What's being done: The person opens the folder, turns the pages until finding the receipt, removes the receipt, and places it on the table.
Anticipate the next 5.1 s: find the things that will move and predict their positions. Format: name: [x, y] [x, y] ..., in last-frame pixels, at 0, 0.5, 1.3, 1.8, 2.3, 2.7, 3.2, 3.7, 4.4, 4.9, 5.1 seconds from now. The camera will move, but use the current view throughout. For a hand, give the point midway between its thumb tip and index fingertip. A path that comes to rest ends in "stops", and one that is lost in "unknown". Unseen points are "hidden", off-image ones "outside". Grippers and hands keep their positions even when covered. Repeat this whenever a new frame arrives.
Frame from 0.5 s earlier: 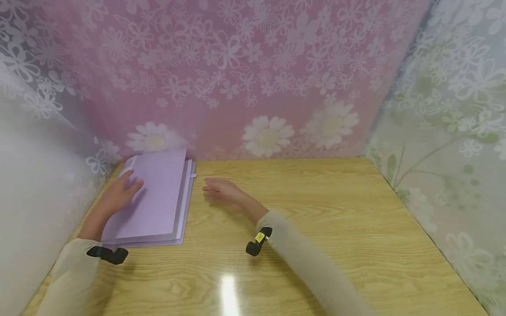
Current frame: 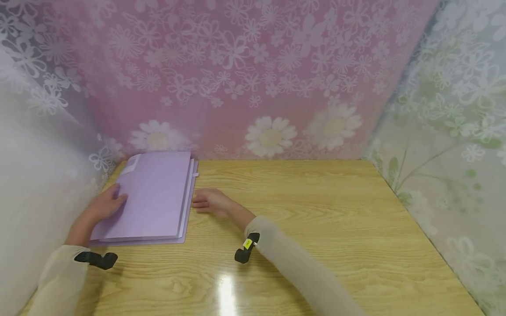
purple folder: [150, 197] [150, 199] [177, 200] [210, 199] [233, 195] [239, 194] stops
right hand: [202, 192] [199, 192] [225, 189] [255, 188] [277, 186] [284, 186] [283, 188] [281, 192] [281, 196] [281, 196] unknown

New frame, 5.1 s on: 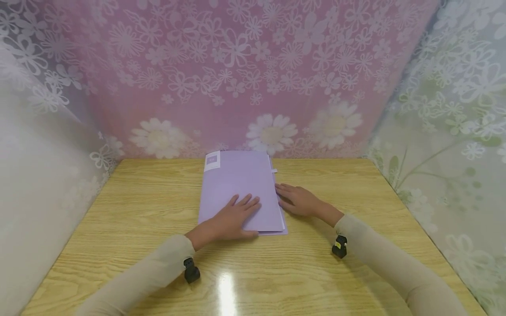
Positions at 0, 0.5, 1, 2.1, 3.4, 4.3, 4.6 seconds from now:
purple folder: [240, 193] [240, 192] [236, 190] [210, 192] [211, 197] stops
white sheet with a printed table: hidden hidden [256, 220] [256, 220] [251, 193] [256, 193] [256, 193]
left hand: [265, 217] [273, 212] [269, 190] [149, 171] [161, 211] [172, 201] [181, 194]

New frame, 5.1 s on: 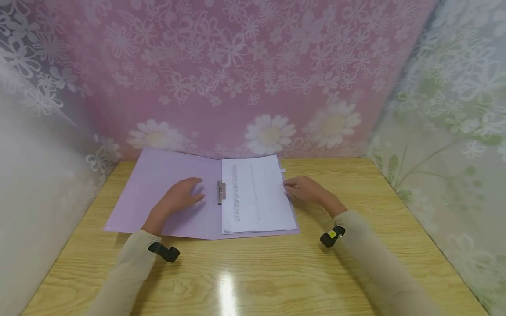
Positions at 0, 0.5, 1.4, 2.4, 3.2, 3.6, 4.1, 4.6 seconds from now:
white sheet with a printed table: [255, 195] [255, 195] [255, 193] [255, 191] [253, 190] [247, 190] [243, 188] [239, 187]

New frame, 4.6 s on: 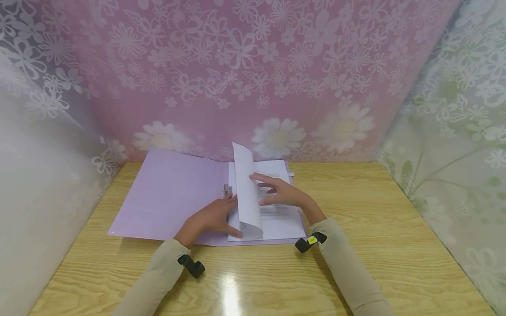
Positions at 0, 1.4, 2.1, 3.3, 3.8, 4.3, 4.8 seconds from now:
white sheet with a printed table: [247, 192] [227, 193] [224, 193] [218, 192] [210, 195] [206, 198] [203, 198]
left hand: [249, 215] [242, 201] [249, 203] [234, 209] [237, 202] [227, 208] [223, 209]
right hand: [260, 188] [251, 195] [251, 195] [250, 195] [257, 188] [279, 173] [288, 175]

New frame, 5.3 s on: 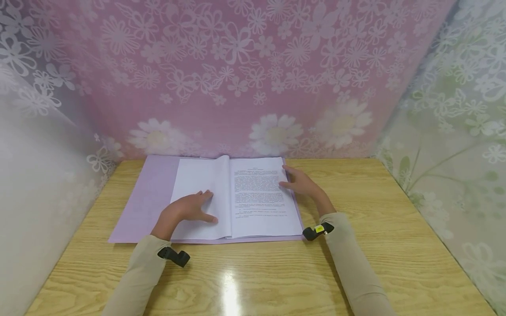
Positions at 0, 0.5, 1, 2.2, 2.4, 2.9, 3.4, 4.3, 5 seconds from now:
white sheet with text paragraphs: [260, 197] [260, 196] [260, 195] [257, 194] [256, 194] [251, 193] [246, 190] [240, 190] [228, 191]
right hand: [286, 174] [286, 171] [287, 168] [280, 175] [276, 178] [268, 182] [260, 186] [255, 188] [250, 190]

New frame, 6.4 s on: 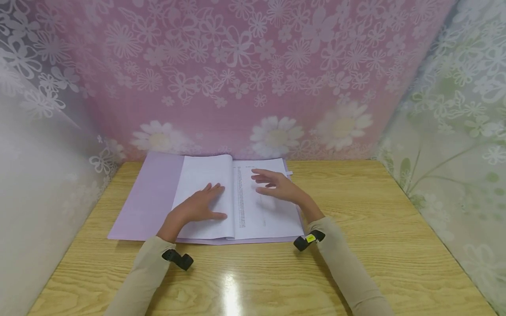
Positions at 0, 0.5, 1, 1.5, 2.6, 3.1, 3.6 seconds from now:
right hand: [259, 181] [276, 172] [285, 172] [287, 175] [285, 167] stops

